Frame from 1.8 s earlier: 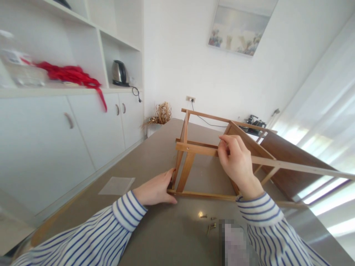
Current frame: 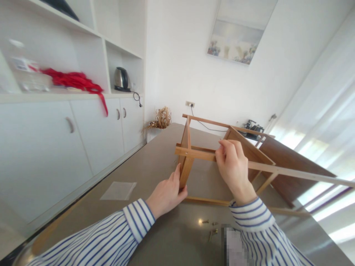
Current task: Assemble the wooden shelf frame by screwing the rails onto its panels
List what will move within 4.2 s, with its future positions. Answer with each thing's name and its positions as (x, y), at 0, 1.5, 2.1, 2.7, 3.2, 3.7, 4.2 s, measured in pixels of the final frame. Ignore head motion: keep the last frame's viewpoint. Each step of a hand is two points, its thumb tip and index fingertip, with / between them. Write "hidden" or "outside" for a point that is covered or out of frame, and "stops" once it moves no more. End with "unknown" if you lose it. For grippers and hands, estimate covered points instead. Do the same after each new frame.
small brass screw: hidden hidden hidden (227, 148) (195, 159) stops
left hand: (185, 186)/(179, 165) (190, 189)/(184, 169) (189, 189)/(182, 169) (189, 189)/(185, 168) (190, 191)/(187, 169) stops
right hand: (223, 149)/(220, 143) (228, 149)/(226, 143) (229, 151)/(226, 144) (229, 159)/(225, 150) (201, 167)/(197, 165) (199, 164)/(197, 162) (200, 163)/(198, 160)

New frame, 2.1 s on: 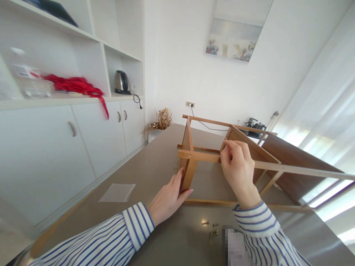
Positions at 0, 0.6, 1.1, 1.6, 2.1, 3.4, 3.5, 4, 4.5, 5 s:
small brass screw: hidden (226, 146) (194, 159) (195, 159) (194, 161) stops
left hand: (190, 190)/(183, 169) (189, 190)/(185, 168) (191, 192)/(186, 169) (191, 193)/(188, 169) (191, 193)/(187, 170) (186, 182)/(181, 185) (185, 183)/(181, 186) (187, 182)/(182, 187) (186, 185)/(183, 187) (185, 187)/(182, 189)
right hand: (228, 149)/(225, 143) (228, 158)/(224, 149) (200, 167)/(196, 165) (198, 164)/(195, 162) (198, 163)/(197, 160) (197, 163)/(196, 165) (198, 163)/(195, 165) (198, 166)/(197, 169) (199, 166)/(196, 167) (199, 163)/(197, 165)

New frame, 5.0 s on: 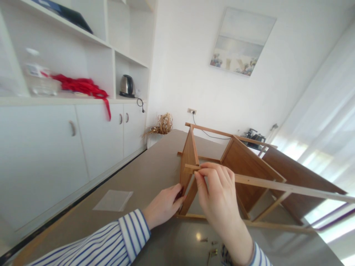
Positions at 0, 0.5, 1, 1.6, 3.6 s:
left hand: (184, 198)/(181, 200) (190, 212)/(183, 200) (187, 210)/(183, 199) stops
right hand: (202, 175)/(200, 177) (203, 175)/(201, 177) (200, 176)/(200, 178) (203, 179)/(205, 170) (274, 265)/outside

